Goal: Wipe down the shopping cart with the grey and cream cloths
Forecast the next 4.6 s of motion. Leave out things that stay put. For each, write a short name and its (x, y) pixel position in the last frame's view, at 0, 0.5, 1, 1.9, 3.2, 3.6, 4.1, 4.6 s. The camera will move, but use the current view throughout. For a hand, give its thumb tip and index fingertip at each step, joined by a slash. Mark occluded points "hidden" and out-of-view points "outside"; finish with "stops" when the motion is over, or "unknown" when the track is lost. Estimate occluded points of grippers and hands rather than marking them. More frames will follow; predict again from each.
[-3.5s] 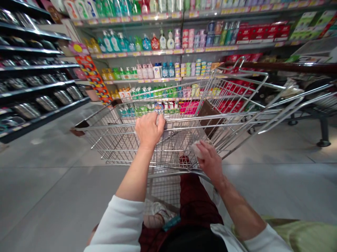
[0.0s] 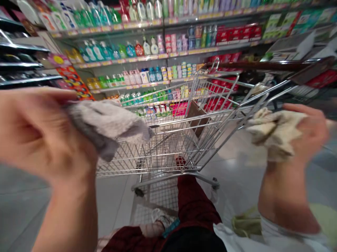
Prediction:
cream cloth: (274, 132) (226, 127) (231, 131) (190, 124) (186, 158) (175, 161) (174, 153) (176, 166)
right hand: (301, 111)/(285, 102) (211, 136)/(216, 126) (217, 138)/(229, 125) (180, 137)/(179, 125) (183, 167)/(175, 163) (174, 168)/(167, 164) (170, 162)/(161, 160) (169, 174)/(164, 174)

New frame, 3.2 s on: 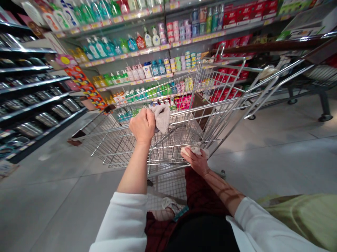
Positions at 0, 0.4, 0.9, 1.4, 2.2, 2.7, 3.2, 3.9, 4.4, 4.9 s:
cream cloth: (192, 150) (181, 153) (180, 146) (182, 158) (199, 146) (186, 163) (225, 127) (197, 161) (240, 118) (214, 146)
right hand: (189, 159)/(181, 155) (181, 160)/(174, 156) (177, 154)/(168, 152) (176, 166)/(171, 166) (195, 155)/(188, 153) (186, 169)/(182, 170) (221, 138)/(224, 126) (203, 165)/(194, 162) (236, 127)/(243, 114) (216, 161)/(211, 152)

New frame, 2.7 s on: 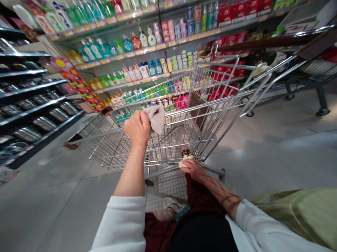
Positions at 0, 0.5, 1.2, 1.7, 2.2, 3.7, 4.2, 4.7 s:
cream cloth: (185, 162) (222, 125) (196, 160) (236, 115) (212, 144) hidden hidden hidden
left hand: (141, 113)/(144, 119) (140, 113)/(144, 120) (140, 113)/(144, 120) (140, 113)/(143, 120) (140, 113)/(143, 120) (134, 115)/(138, 122) stops
right hand: (186, 169)/(182, 169) (219, 137)/(221, 124) (202, 164)/(193, 161) (233, 125)/(239, 111) (215, 159)/(209, 150) unknown

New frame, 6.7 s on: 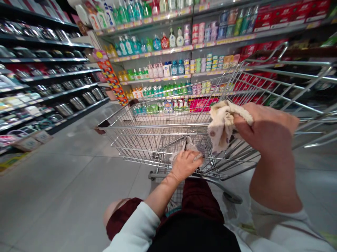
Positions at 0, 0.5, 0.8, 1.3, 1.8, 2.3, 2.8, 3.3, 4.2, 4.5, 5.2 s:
grey cloth: (185, 149) (183, 150) (184, 150) (176, 150) (168, 137) (171, 155) (163, 149) (152, 140) (170, 163) (170, 168) (178, 168)
left hand: (199, 162)/(202, 160) (189, 157)/(192, 154) (182, 158)/(187, 156) (180, 159)/(183, 153) (171, 147)/(171, 137) (170, 160)/(171, 152) (164, 153)/(164, 145) (154, 147)/(151, 136) (169, 167)/(173, 160) (167, 171)/(172, 166) (180, 173)/(183, 170)

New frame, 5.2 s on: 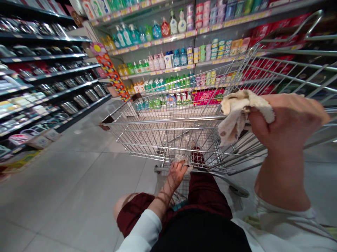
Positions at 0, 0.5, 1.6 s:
grey cloth: (182, 162) (201, 150) (216, 153)
left hand: (185, 168)/(187, 165) (205, 163)/(211, 160) (220, 168)/(225, 165)

